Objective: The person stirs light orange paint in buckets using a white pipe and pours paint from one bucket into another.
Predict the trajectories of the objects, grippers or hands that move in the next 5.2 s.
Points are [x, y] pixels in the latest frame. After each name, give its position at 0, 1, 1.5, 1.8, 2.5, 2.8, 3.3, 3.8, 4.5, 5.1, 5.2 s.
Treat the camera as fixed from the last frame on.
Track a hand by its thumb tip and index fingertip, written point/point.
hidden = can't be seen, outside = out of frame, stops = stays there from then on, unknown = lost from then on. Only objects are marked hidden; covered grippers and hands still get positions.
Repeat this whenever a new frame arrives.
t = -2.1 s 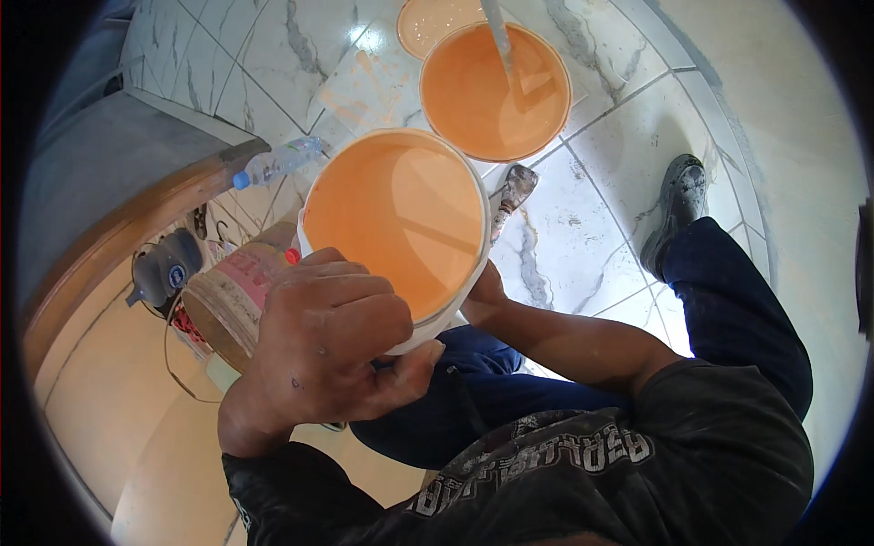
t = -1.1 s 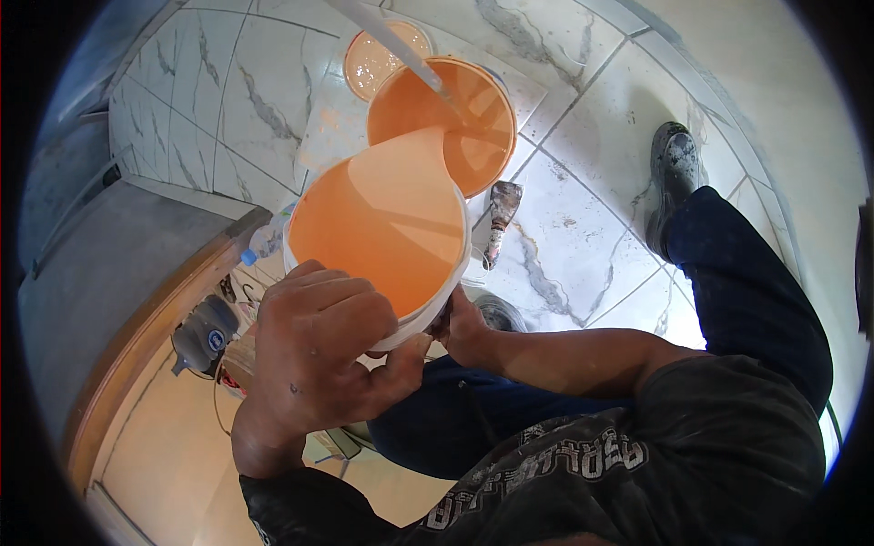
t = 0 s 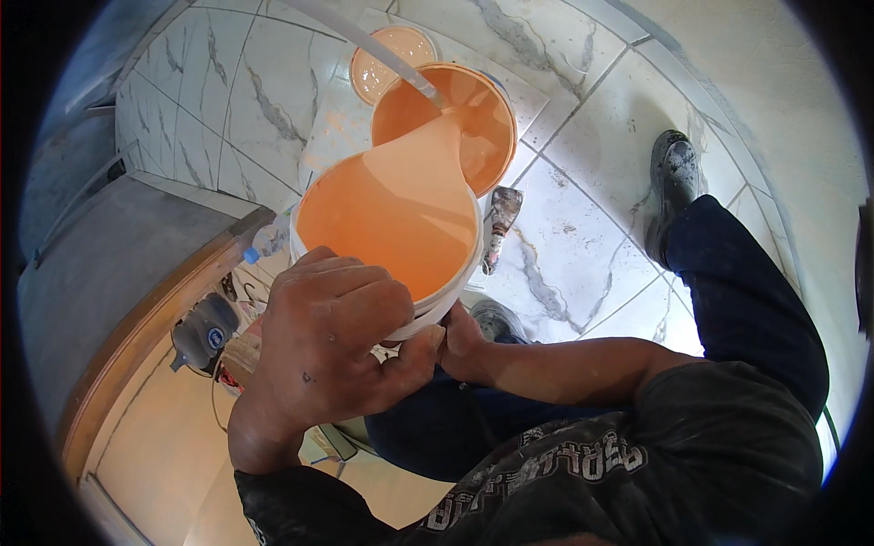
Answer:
blue and white bucket of orange paint: [388, 229] [385, 239] [387, 238] [386, 243] [364, 268] [354, 279] [302, 230] [308, 171] [313, 183] stops
white stirring pipe: [371, 46] [371, 46] [371, 46] [371, 46] [371, 46] [371, 46] [371, 46] [371, 46] [295, 169] [300, 174] [314, 225]
left hand: [426, 339]/[377, 335] [419, 337]/[372, 334] [419, 343]/[373, 340] [391, 362]/[353, 362] [346, 396]/[307, 402] [305, 408]/[279, 409] [258, 293]/[235, 300] [281, 199]/[265, 206] [340, 237]/[331, 222] [397, 249]/[388, 235] [399, 246]/[391, 233]
right hand: [447, 289]/[419, 306] [444, 296]/[412, 310] [443, 295]/[415, 310] [462, 278]/[428, 299] [466, 259]/[432, 282] [456, 247]/[437, 275] [462, 267]/[469, 275] [435, 12]/[454, 17] [238, 99]/[265, 91] [271, 123]/[313, 113] [281, 181]/[329, 171]

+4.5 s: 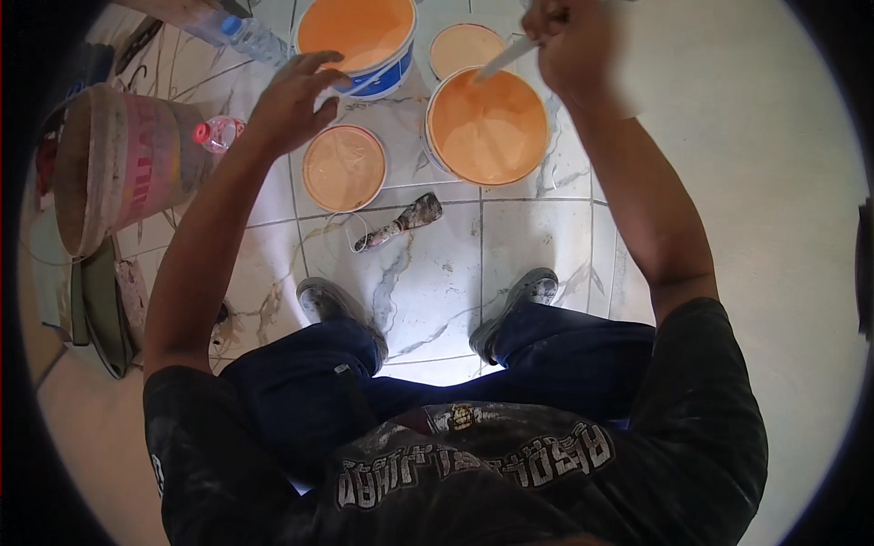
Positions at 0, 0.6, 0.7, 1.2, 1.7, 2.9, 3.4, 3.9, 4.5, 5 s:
white stirring pipe: [530, 44] [557, 57] [525, 77] [537, 43] [551, 46] [524, 106] [516, 86] [520, 74] [522, 132] [521, 126]
left hand: [326, 98]/[339, 81] [337, 160]/[345, 143] [339, 160]/[345, 144] [329, 150]/[334, 142] [326, 152]/[331, 147] [317, 135]/[324, 137] unknown
right hand: outside/[563, 7] [568, 24]/[573, 53] [537, 38]/[544, 74] [536, 15]/[547, 43] [558, 13]/[568, 41] [528, 74]/[536, 108] [519, 53]/[530, 86] [516, 44]/[528, 75] [515, 101]/[531, 129] [510, 96]/[534, 123]

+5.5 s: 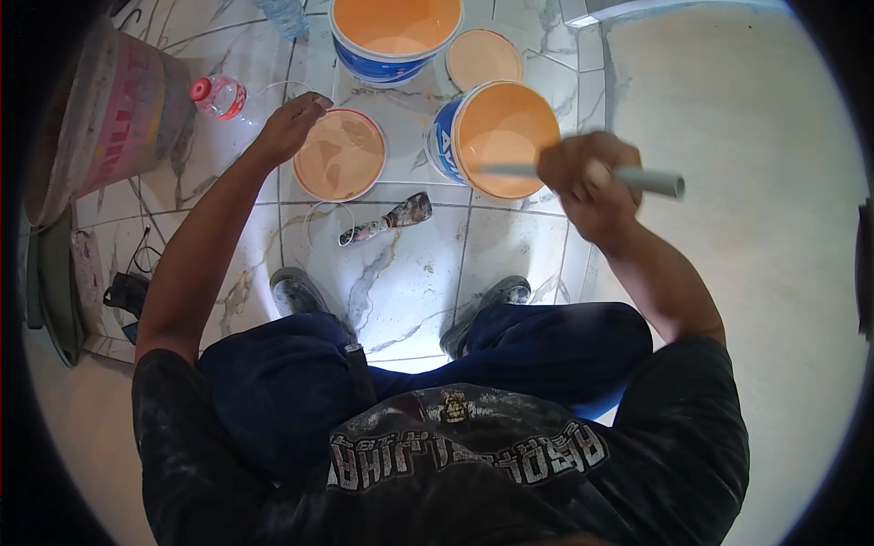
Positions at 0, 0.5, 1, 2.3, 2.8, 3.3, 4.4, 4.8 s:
white stirring pipe: [579, 175] [591, 182] [602, 180] [580, 106] [696, 165] [652, 124] [559, 129] [559, 72]
left hand: [319, 105]/[328, 108] [319, 103]/[329, 108] [316, 98]/[325, 103] [373, 73]/[383, 58] [648, 151]/[637, 126] [710, 108]/[700, 91] [585, 154]/[545, 160] [573, 100]/[540, 109]
right hand: [596, 151]/[599, 174] [611, 160]/[609, 182] [624, 162]/[621, 180] [581, 77]/[584, 103] [795, 152]/[759, 164] unknown

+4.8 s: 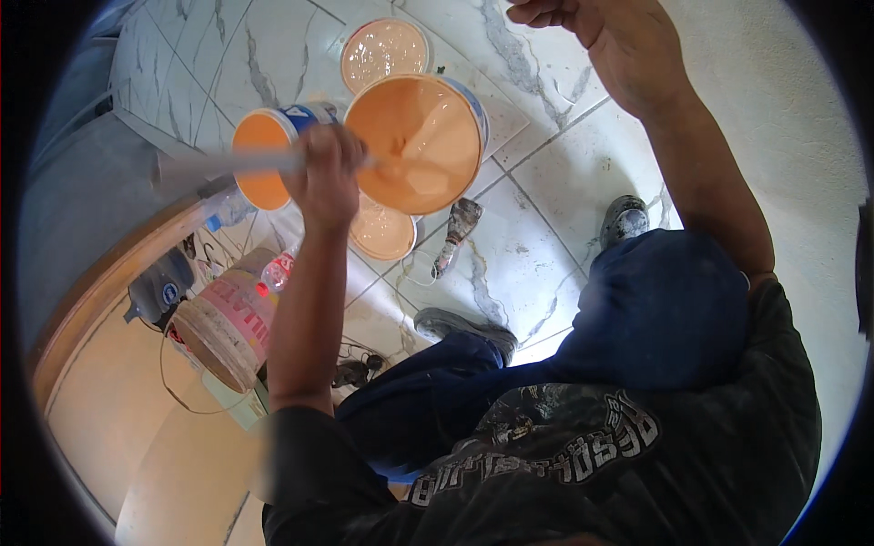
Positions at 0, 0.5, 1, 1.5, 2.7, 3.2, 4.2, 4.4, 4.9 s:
white stirring pipe: [276, 162] [261, 155] [262, 114] [271, 84] [368, 181] [330, 213] [319, 226] [323, 136] [325, 159]
left hand: [320, 132]/[330, 165] [306, 117]/[315, 153] [312, 74]/[320, 117] [343, 51]/[349, 91] [363, 291]/[353, 281] [324, 259]/[295, 266] [449, 338]/[445, 339] [454, 339]/[450, 341] [451, 332]/[448, 333]
right hand: outside outside outside outside [325, 158]/[375, 146] [293, 204]/[340, 197] [283, 225]/[329, 208] [278, 135]/[332, 118] [288, 165]/[347, 141]

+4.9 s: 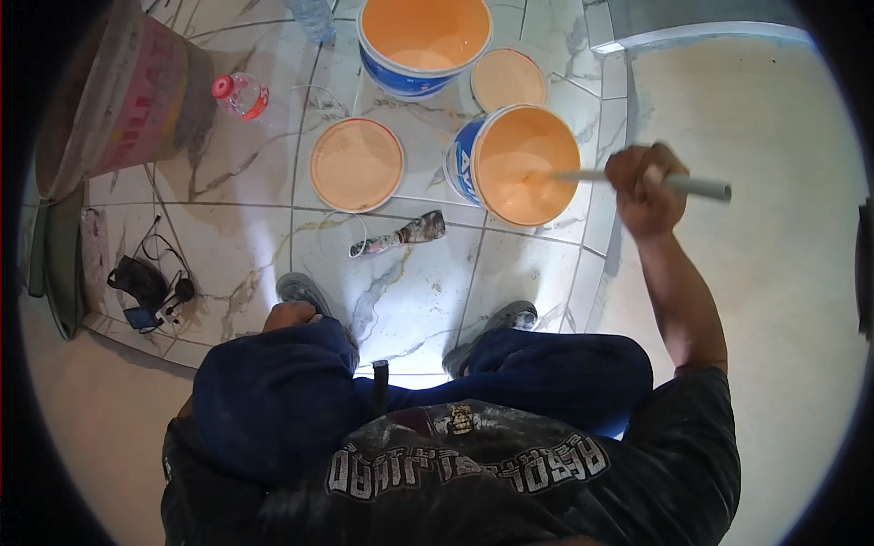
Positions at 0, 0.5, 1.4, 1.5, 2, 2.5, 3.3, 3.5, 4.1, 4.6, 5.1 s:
white stirring pipe: [642, 179] [644, 179] [629, 202] [650, 158] [650, 145] [642, 134] [633, 200] [624, 126] [604, 164] [642, 147] [642, 159]
left hand: [318, 317]/[311, 316] [307, 200]/[307, 203] [319, 306]/[308, 316] [320, 306]/[309, 316] [321, 306]/[312, 314] [322, 306]/[313, 315] [321, 305]/[313, 314] [323, 305]/[313, 314] [322, 304]/[313, 314] [361, 71]/[354, 73] [372, 77]/[359, 67]
right hand: [650, 164]/[643, 184] [652, 158]/[648, 178] [635, 189]/[631, 200] [647, 142]/[644, 158] [643, 126]/[642, 146] [638, 119]/[634, 140] [642, 189]/[638, 205] [616, 119]/[616, 141] [607, 160]/[602, 178] [641, 134]/[644, 153] [643, 148]/[647, 167]

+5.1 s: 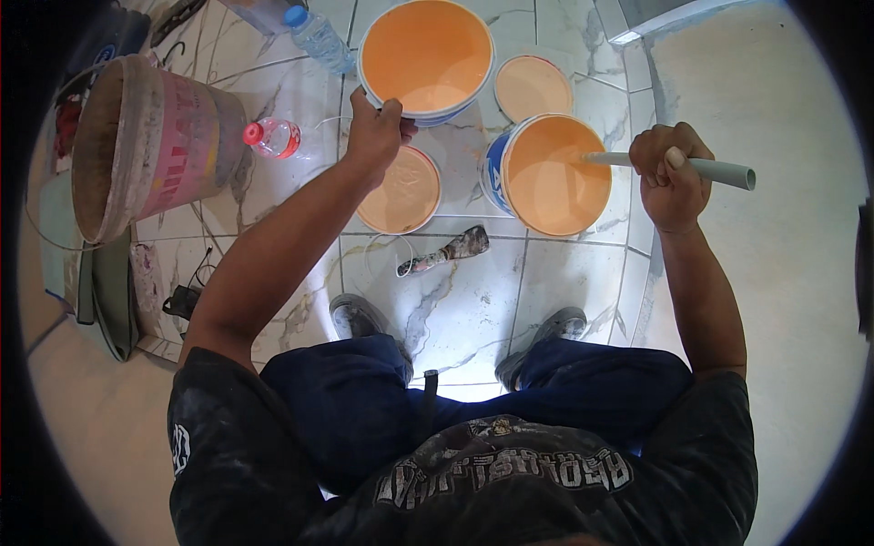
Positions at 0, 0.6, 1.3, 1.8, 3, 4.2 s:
blue and white bucket of orange paint: [425, 61] [424, 93] [436, 57] stops
white stirring pipe: [669, 164] [643, 161] [637, 188] [645, 169] [638, 101] [625, 103]
clear water bottle with blue cap: [321, 41] [321, 41] [321, 41] [315, 34] [347, 193] [375, 234]
left hand: [398, 103]/[385, 94] [393, 139]/[377, 123] [385, 76]/[368, 77] [347, 25]/[283, 40] [356, 186]/[333, 144] [376, 231]/[367, 183]
right hand: [669, 153]/[676, 170] [655, 152]/[655, 171] [638, 184]/[642, 197] [653, 159]/[654, 176] [641, 70]/[637, 91] [632, 70]/[623, 74]

